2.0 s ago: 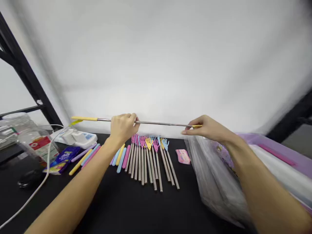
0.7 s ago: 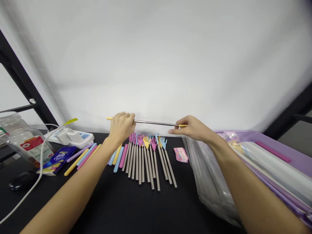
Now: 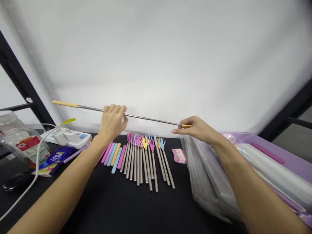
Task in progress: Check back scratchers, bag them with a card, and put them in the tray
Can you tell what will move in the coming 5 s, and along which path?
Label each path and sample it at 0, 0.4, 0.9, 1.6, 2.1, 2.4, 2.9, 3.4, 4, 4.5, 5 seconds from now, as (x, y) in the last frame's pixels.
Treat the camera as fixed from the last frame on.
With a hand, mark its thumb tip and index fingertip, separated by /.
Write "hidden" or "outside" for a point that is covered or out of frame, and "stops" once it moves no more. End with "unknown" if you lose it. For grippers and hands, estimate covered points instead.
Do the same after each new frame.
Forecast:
yellow telescopic back scratcher: (124, 114) (121, 116) (123, 116) (142, 123) (155, 126) (152, 134) (167, 134) (166, 144) (169, 143) (162, 137) (154, 137)
clear plastic bag: (214, 172) (214, 172) (214, 172) (214, 172) (214, 172) (214, 172) (214, 172) (214, 172) (219, 174) (209, 155) (188, 131)
left hand: (127, 116)/(129, 115) (142, 122)/(145, 120) (136, 120)/(137, 118) (131, 122)/(132, 121) (127, 125)/(128, 125) (144, 132)/(146, 134) (163, 136)/(161, 135) (166, 146)/(162, 147) (168, 146)/(164, 146) (165, 139)/(162, 143) (156, 138)/(153, 143)
right hand: (171, 132)/(187, 134) (168, 134)/(181, 134) (175, 134)/(191, 133) (181, 134)/(200, 130) (185, 134)/(202, 128) (169, 139)/(180, 139) (181, 120)/(180, 128) (206, 154)/(213, 156) (207, 144)/(211, 144) (186, 122)/(187, 125) (186, 133)/(178, 117)

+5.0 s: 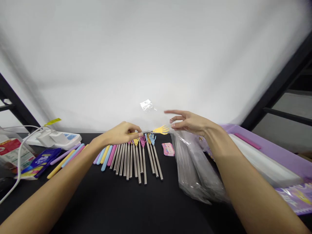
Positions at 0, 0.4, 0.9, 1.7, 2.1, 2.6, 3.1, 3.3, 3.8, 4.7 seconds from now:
yellow telescopic back scratcher: (142, 133) (144, 139) (139, 129) (152, 117) (157, 112) (163, 112) (167, 113) (164, 114) (161, 114) (164, 115)
clear plastic bag: (173, 125) (171, 122) (169, 114) (169, 106) (174, 96) (169, 106) (168, 111) (166, 112) (164, 107) (164, 115)
left hand: (143, 134)/(141, 139) (144, 140)/(138, 148) (142, 131)/(138, 134) (142, 131)/(145, 120) (147, 129)/(149, 124) (147, 134)/(147, 135) (147, 138)/(146, 133) (145, 137)/(151, 131) (148, 127)/(147, 130) (149, 149)/(151, 138)
right hand: (172, 127)/(165, 113) (166, 112)/(168, 116) (169, 105)/(168, 110) (163, 109)/(161, 111) (151, 116)/(150, 116) (157, 114)/(156, 116) (161, 117)/(161, 113) (159, 118)/(158, 114) (155, 119)/(155, 117) (157, 121)/(158, 119)

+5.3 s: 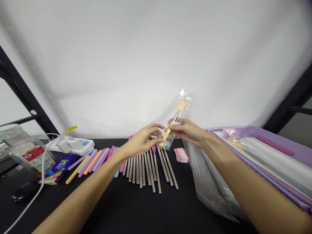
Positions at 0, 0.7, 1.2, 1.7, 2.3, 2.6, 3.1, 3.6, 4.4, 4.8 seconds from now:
yellow telescopic back scratcher: (173, 123) (167, 139) (160, 173) (165, 183) (163, 188) (162, 190) (160, 190) (161, 190) (209, 147) outside
clear plastic bag: (174, 120) (167, 139) (160, 173) (166, 182) (163, 186) (162, 187) (160, 187) (161, 187) (209, 147) outside
pink label card: (181, 155) (181, 155) (181, 155) (181, 154) (175, 142) (162, 135) (164, 134) (162, 139) (160, 112) (233, 118)
left hand: (164, 139)/(163, 142) (161, 128)/(160, 118) (157, 133)/(152, 118) (167, 143)/(162, 141) (165, 149)/(166, 133) (166, 150)/(164, 130) (166, 149)/(164, 124) (168, 148)/(161, 124) (172, 116)/(160, 105) (230, 140)/(229, 133)
right hand: (168, 126)/(168, 125) (163, 147)/(162, 144) (169, 149)/(175, 149) (186, 163)/(179, 147) (179, 148)/(171, 137) (167, 137)/(168, 134) (166, 135)/(165, 129) (165, 136)/(167, 134) (182, 138)/(188, 131) (252, 137)/(250, 132)

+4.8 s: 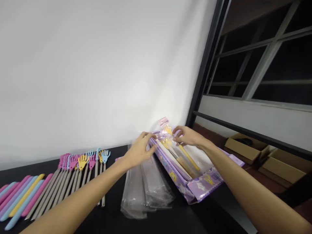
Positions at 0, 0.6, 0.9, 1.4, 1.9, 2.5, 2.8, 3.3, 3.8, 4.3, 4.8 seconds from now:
yellow telescopic back scratcher: (182, 149) (105, 163) stops
clear plastic bag: (180, 147) (104, 160) stops
pink label card: (164, 123) (165, 130) (165, 134) stops
telescopic back scratcher with blue claw: (104, 174) (104, 174) (104, 174) (105, 183) (84, 172) (87, 172) (88, 172) (87, 172) (77, 147) (73, 131) (87, 127)
light blue handle sleeve: (17, 214) (17, 214) (17, 214) (17, 214) (12, 214) outside outside outside (4, 221) (32, 194) (22, 175)
left hand: (156, 143)/(157, 137) (142, 147)/(143, 148) (94, 154)/(95, 159) (61, 167)/(70, 166) (26, 200)/(41, 192) (27, 204)/(25, 198) (24, 206)/(28, 197) (22, 215)/(28, 200) (40, 189)/(53, 183) (58, 174)/(52, 170) (63, 157)/(70, 158)
right hand: (173, 137)/(173, 133) (151, 138)/(153, 137) (113, 150)/(113, 147) (107, 177)/(102, 173) (83, 165)/(84, 159) (87, 165)/(87, 159) (87, 165)/(88, 160) (87, 164)/(87, 159) (76, 145)/(82, 137) (70, 133)/(76, 133) (81, 130)/(91, 128)

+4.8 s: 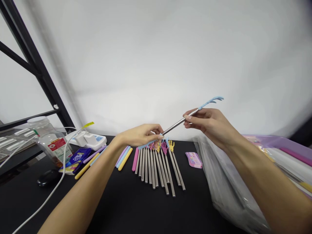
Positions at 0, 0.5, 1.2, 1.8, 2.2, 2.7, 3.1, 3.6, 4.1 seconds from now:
telescopic back scratcher with blue claw: (191, 115) (196, 118) (198, 120) (193, 133) (188, 136) (166, 132) (149, 127) (130, 121) (129, 132)
light blue handle sleeve: (148, 143) (154, 131) (169, 130) (170, 137) (153, 134) (133, 130) (109, 124) (67, 114) (78, 131)
left hand: (165, 137)/(164, 139) (167, 131)/(159, 126) (175, 132)/(169, 138) (179, 138)/(173, 144) (182, 140)/(174, 138) (164, 133)/(165, 129) (159, 127)/(159, 126) (147, 121)/(147, 121) (164, 130)/(161, 133)
right hand: (184, 117)/(184, 117) (189, 118)/(189, 117) (202, 114)/(199, 117) (199, 134)/(203, 140) (192, 140)/(196, 143) (193, 135)/(197, 139) (194, 132)/(194, 136) (194, 136)/(196, 135) (185, 137)/(187, 135)

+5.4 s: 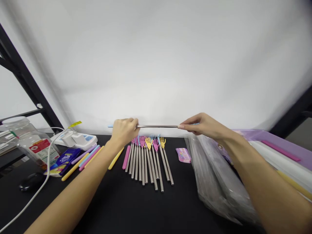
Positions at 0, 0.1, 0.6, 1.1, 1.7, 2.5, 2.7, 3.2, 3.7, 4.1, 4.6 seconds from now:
telescopic back scratcher with blue claw: (151, 126) (145, 127) (126, 123) (126, 130) (156, 128) (138, 132) (142, 125) (129, 124) (132, 130) (139, 132) (151, 133)
light blue handle sleeve: (117, 126) (110, 127) (71, 121) (81, 129) (137, 128) (107, 133) (92, 123) (70, 121) (88, 131) (107, 132) (133, 135)
left hand: (138, 125)/(137, 126) (146, 127)/(145, 128) (142, 123)/(142, 124) (150, 129)/(148, 132) (145, 128)/(143, 129) (144, 129)/(144, 128) (127, 120)/(126, 123) (135, 122)/(136, 125) (148, 128)/(146, 130) (149, 131)/(147, 131) (156, 133)/(158, 131)
right hand: (178, 128)/(178, 130) (174, 128)/(175, 132) (176, 133)/(177, 130) (169, 136)/(168, 135) (169, 134)/(171, 132) (168, 135)/(168, 133) (182, 132)/(185, 131) (182, 133)/(187, 131) (172, 135)/(176, 133) (168, 136)/(172, 135) (165, 139)/(166, 137)

